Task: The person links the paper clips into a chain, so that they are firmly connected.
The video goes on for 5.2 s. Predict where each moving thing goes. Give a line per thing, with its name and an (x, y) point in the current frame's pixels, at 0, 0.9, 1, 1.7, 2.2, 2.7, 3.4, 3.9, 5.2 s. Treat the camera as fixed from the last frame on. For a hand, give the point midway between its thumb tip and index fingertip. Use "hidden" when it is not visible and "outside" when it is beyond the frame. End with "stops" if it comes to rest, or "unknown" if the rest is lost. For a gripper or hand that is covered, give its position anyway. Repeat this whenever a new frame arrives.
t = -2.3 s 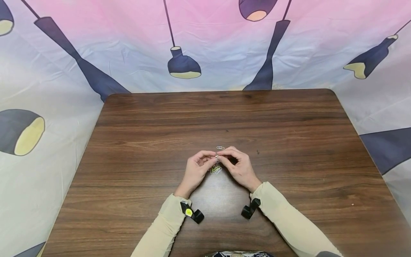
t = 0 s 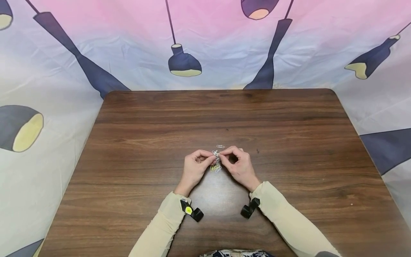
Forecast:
right hand: (215, 155) (216, 153) (217, 152) (218, 152) (218, 152) (221, 148) (218, 150) (215, 151) (218, 148)

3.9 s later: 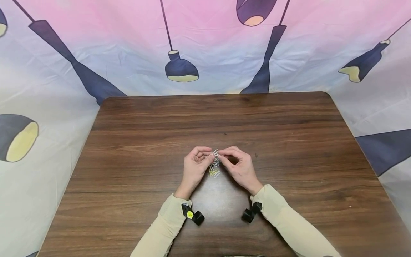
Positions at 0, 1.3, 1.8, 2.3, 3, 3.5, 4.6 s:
white paper clip: (218, 154) (220, 155) (210, 149) (208, 154) hidden hidden hidden

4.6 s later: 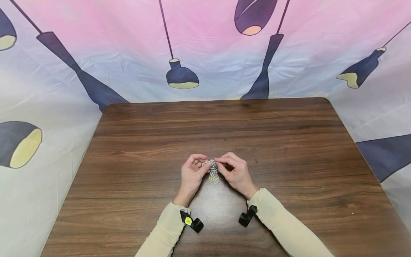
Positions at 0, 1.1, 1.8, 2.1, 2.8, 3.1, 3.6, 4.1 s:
white paper clip chain: (208, 163) (202, 164) (199, 165) (200, 163) (210, 161) (211, 162) stops
white paper clip: (213, 161) (204, 155) (201, 151) (202, 152) (210, 158) hidden hidden hidden
left hand: (204, 162) (199, 159) (195, 157) (196, 157) (206, 164) stops

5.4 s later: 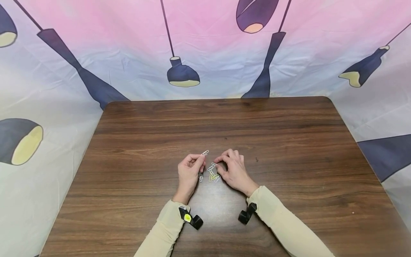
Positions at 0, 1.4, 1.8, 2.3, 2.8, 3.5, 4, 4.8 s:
white paper clip chain: (202, 166) (203, 164) (203, 164) (211, 162) (212, 161) (212, 162) (212, 161) (202, 164)
white paper clip: (212, 167) (215, 164) (215, 161) (216, 158) (216, 159) (215, 159) (216, 156) (206, 152)
left hand: (199, 157) (199, 158) (200, 158) (206, 162) (207, 164) (208, 164) (207, 165) (198, 157)
right hand: (210, 165) (213, 165) (213, 161) (214, 159) (214, 160) (211, 162) (214, 157) (209, 163)

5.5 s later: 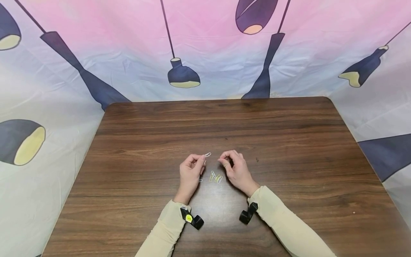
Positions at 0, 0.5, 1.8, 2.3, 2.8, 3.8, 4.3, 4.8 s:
white paper clip: (219, 161) (215, 159) (208, 154) (206, 152) (206, 152) (205, 150) (207, 153) (212, 156)
white paper clip: (213, 173) (213, 173) hidden hidden hidden (221, 166) (219, 167) (217, 159)
right hand: (213, 161) (213, 159) (207, 167) (206, 174) (206, 170) (214, 162) (214, 167) (213, 161)

